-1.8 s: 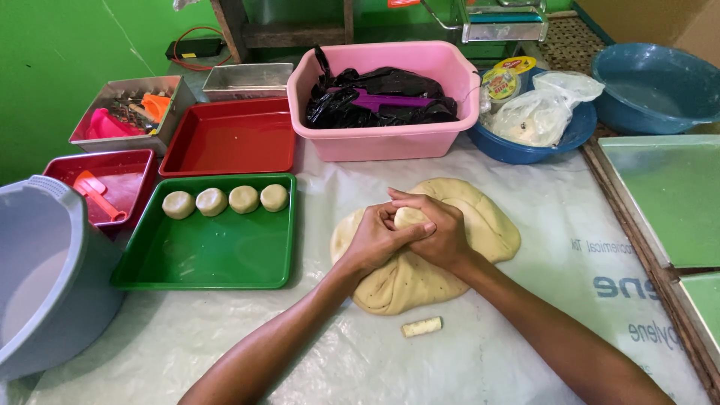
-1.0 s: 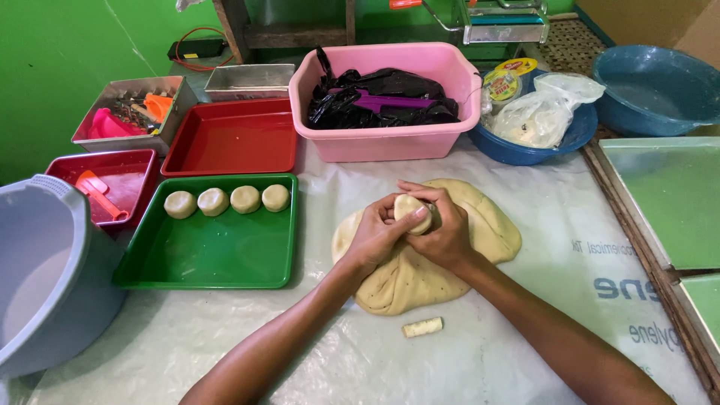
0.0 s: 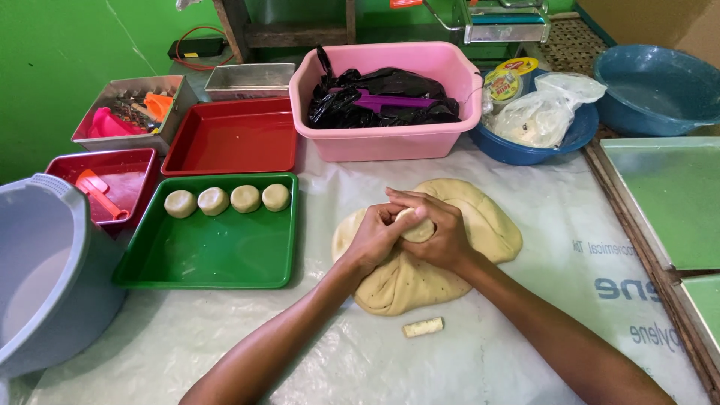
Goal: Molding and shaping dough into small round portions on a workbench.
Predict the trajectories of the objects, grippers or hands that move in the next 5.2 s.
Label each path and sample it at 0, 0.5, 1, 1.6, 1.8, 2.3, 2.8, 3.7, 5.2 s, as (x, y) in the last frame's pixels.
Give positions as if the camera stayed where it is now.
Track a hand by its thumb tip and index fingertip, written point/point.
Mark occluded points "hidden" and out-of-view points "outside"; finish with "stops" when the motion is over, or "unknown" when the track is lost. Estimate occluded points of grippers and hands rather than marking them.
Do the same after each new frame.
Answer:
small round dough portion: (415, 225) (420, 219) (419, 214) (430, 214) (420, 212) (417, 221) (421, 214) (413, 226) (423, 217)
left hand: (418, 217)/(418, 223) (426, 218)/(420, 209) (412, 203)/(399, 186) (430, 223)/(408, 185) (422, 211)/(404, 179) (418, 211)/(402, 183) (412, 207)/(396, 185) (418, 213)/(397, 180) (429, 233)/(410, 179)
right hand: (391, 229)/(391, 200) (395, 218)/(395, 191) (395, 222)/(405, 193) (404, 210)/(417, 201) (398, 222)/(399, 191) (393, 230)/(396, 206) (394, 223)/(402, 203) (389, 234)/(388, 200) (394, 221)/(412, 198)

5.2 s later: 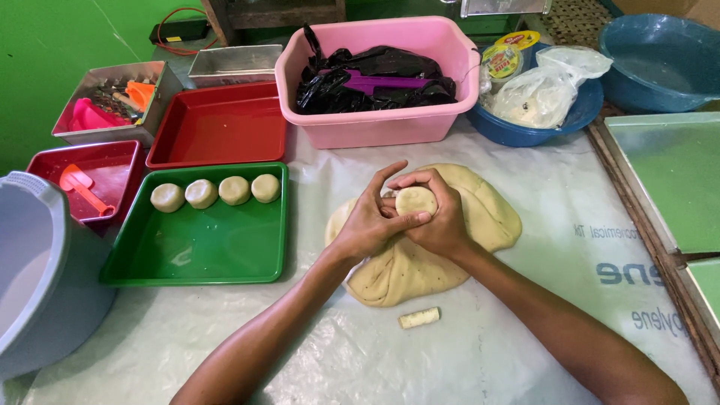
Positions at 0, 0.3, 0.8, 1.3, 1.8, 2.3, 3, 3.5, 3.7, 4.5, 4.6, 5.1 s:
small round dough portion: (416, 204) (416, 208) (400, 183) (401, 184) (398, 191) (413, 206) (413, 206) (412, 203) (414, 210) stops
left hand: (422, 220)/(401, 165) (415, 205)/(408, 171) (381, 173)/(395, 166) (383, 175)/(381, 165) (393, 174)/(405, 189) (420, 209)/(418, 207) (429, 220)/(424, 212) (426, 212)/(415, 219) (428, 226)/(417, 227) (427, 223)/(422, 218) (427, 221)/(425, 216) (427, 225)/(421, 228)
right hand: (386, 208)/(403, 185) (390, 212)/(395, 198) (384, 201)/(400, 161) (387, 200)/(414, 174) (385, 207)/(402, 163) (392, 211)/(393, 191) (392, 211)/(398, 195) (390, 208)/(413, 185) (384, 211)/(390, 193) (389, 208)/(396, 194) (390, 209)/(396, 195) (390, 212)/(409, 187)

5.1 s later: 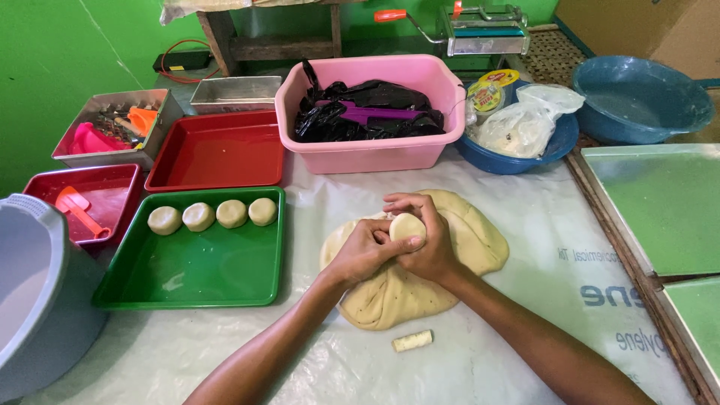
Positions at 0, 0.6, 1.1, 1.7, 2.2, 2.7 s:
left hand: (415, 245)/(410, 247) (408, 229)/(412, 230) (406, 224)/(408, 224) (411, 243)/(386, 191) (396, 221)/(382, 195) (375, 206)/(379, 191)
right hand: (381, 232)/(398, 208) (378, 241)/(379, 193) (374, 239)/(379, 197) (381, 232)/(382, 221) (373, 235)/(374, 197) (375, 239)/(379, 215)

